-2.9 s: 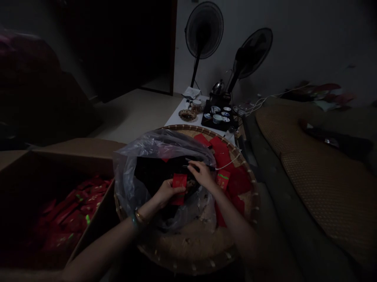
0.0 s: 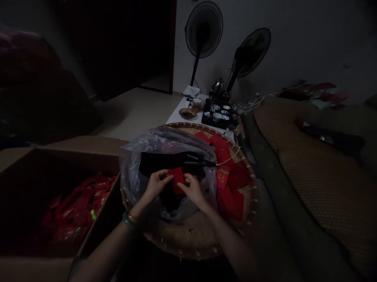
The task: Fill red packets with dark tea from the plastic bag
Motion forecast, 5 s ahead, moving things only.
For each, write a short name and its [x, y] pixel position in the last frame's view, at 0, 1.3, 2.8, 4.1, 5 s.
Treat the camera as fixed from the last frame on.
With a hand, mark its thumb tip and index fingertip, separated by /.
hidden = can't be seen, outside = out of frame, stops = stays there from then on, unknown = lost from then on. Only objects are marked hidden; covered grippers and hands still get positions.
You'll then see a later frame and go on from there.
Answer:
red packet with green stripe: [177, 180] [181, 194] [178, 188] hidden hidden
left hand: [174, 176]/[173, 173] [179, 183]/[178, 179] [170, 183]/[172, 182] [165, 189]/[170, 176] [157, 183]/[163, 178]
right hand: [180, 181]/[180, 174] [183, 182]/[179, 176] [179, 192]/[175, 185] [180, 177]/[172, 181] [171, 192]/[164, 181]

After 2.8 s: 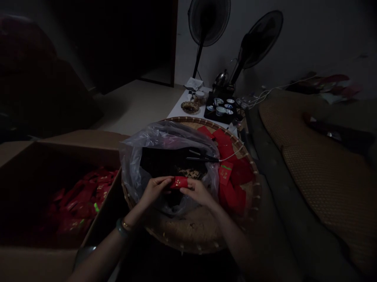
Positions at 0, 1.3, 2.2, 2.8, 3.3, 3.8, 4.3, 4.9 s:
red packet with green stripe: [179, 183] hidden hidden [165, 180] [168, 178] hidden hidden hidden
left hand: [171, 179]/[173, 178] [167, 185]/[171, 172] [158, 179]/[164, 174] [159, 176]/[165, 170] [163, 173]/[167, 170] [165, 173]/[170, 169] [165, 174]/[170, 167] [163, 175]/[169, 168]
right hand: [181, 188]/[177, 182] [182, 174]/[173, 177] [172, 187]/[165, 177] [175, 180]/[171, 176] [183, 175]/[181, 171] [173, 178]/[171, 172] [176, 176]/[172, 168] [173, 184]/[171, 169]

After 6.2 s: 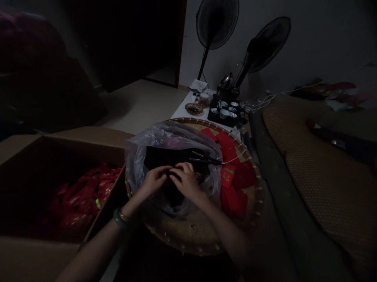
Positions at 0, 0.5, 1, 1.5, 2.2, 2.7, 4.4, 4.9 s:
red packet with green stripe: hidden [171, 176] [178, 185] [178, 183] [184, 186] [185, 181] [182, 180] [182, 183]
left hand: [166, 176]/[171, 168] [168, 185]/[173, 168] [174, 193]/[178, 186] [181, 190]/[182, 184] [184, 175]/[184, 178] [192, 190]/[189, 181] [183, 185]/[186, 184] [184, 190]/[183, 187]
right hand: [172, 177]/[170, 171] [177, 180]/[175, 179] [183, 175]/[182, 178] [182, 185]/[181, 184] [188, 176]/[190, 176] [190, 170]/[192, 175] [192, 180]/[189, 184] unknown

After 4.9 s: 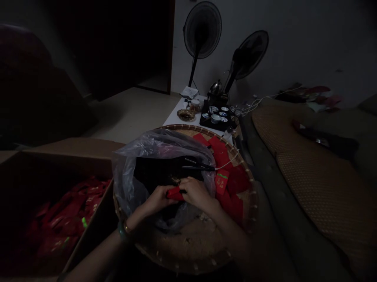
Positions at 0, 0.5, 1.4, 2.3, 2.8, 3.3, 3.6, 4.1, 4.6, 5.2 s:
left hand: [176, 202]/[175, 199] [178, 201]/[176, 197] [176, 203]/[181, 196] [178, 203]/[177, 200] [178, 204]/[177, 201] [178, 206]/[176, 203] [179, 205]/[178, 201] [178, 204]/[179, 198] [176, 189]/[176, 197] [182, 186]/[180, 183]

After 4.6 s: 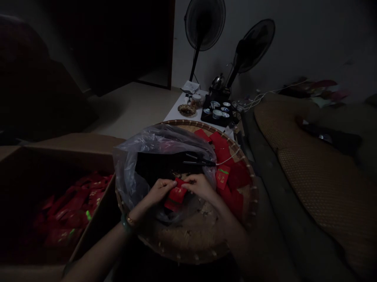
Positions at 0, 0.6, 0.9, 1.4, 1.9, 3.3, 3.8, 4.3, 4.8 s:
red packet with green stripe: [176, 195] [176, 182] [177, 179] [189, 177] [190, 179] [188, 179] [185, 182] [180, 189] [165, 193]
left hand: [178, 183]/[177, 191] [183, 181]/[182, 178] [185, 178]/[182, 175] [198, 177]/[193, 175] [199, 182]/[194, 178] [196, 179]/[193, 176] [194, 183]/[191, 179] [179, 176]/[180, 180] [160, 187]/[168, 186]
right hand: [182, 185]/[181, 185] [194, 166]/[193, 154] [195, 168]/[194, 156] [195, 171]/[193, 163] [194, 171]/[192, 164] [194, 168]/[192, 163] [195, 160]/[193, 155] [183, 177]/[183, 179] [163, 179]/[166, 181]

